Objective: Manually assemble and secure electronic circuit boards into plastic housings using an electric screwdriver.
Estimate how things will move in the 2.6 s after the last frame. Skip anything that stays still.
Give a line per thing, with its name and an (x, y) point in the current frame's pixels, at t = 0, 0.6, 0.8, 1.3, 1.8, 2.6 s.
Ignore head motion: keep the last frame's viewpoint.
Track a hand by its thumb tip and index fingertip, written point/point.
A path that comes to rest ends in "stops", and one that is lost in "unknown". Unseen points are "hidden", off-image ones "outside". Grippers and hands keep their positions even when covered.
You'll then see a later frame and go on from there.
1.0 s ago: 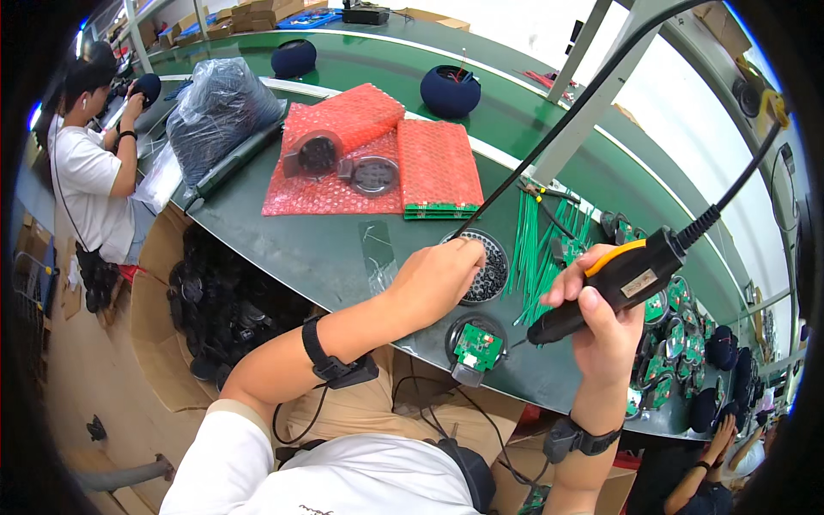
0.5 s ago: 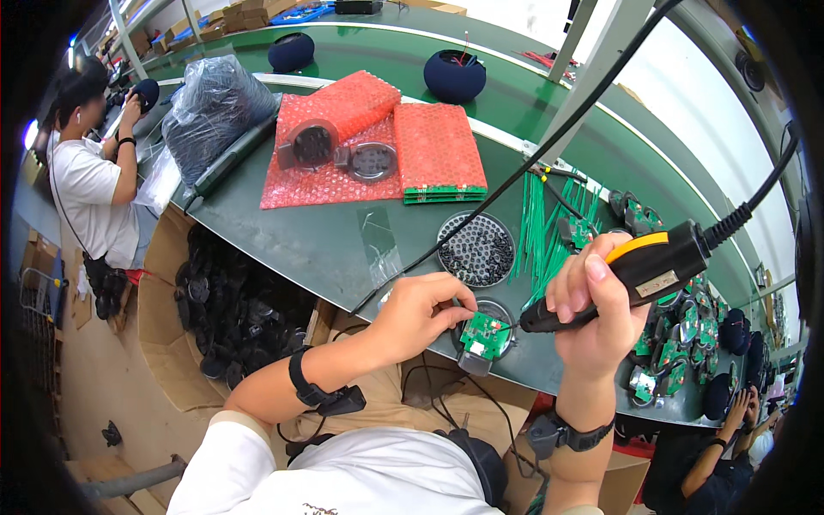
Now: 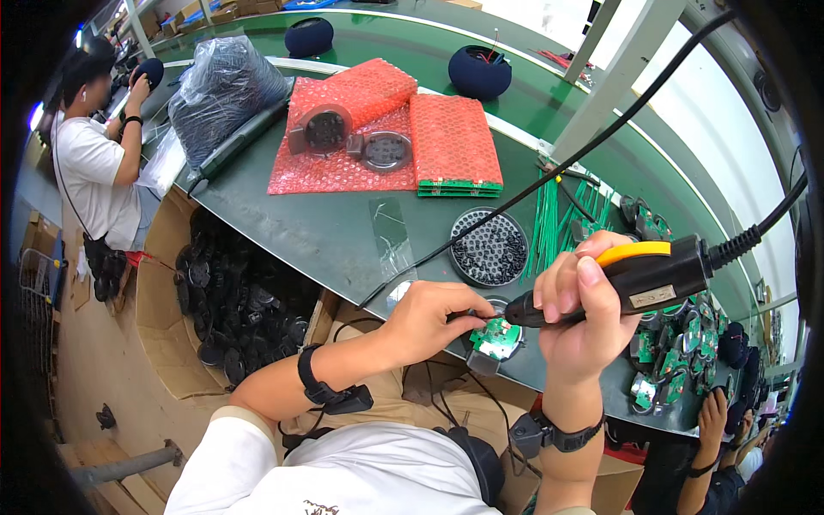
black and yellow electric screwdriver: (633, 281) (632, 284) (629, 285) (618, 285) (607, 284) (654, 266)
left hand: (482, 324)/(488, 309) (481, 337)/(484, 312) (485, 382)/(489, 337) (483, 379)/(488, 341) (482, 383)/(489, 342) (468, 364)/(485, 337)

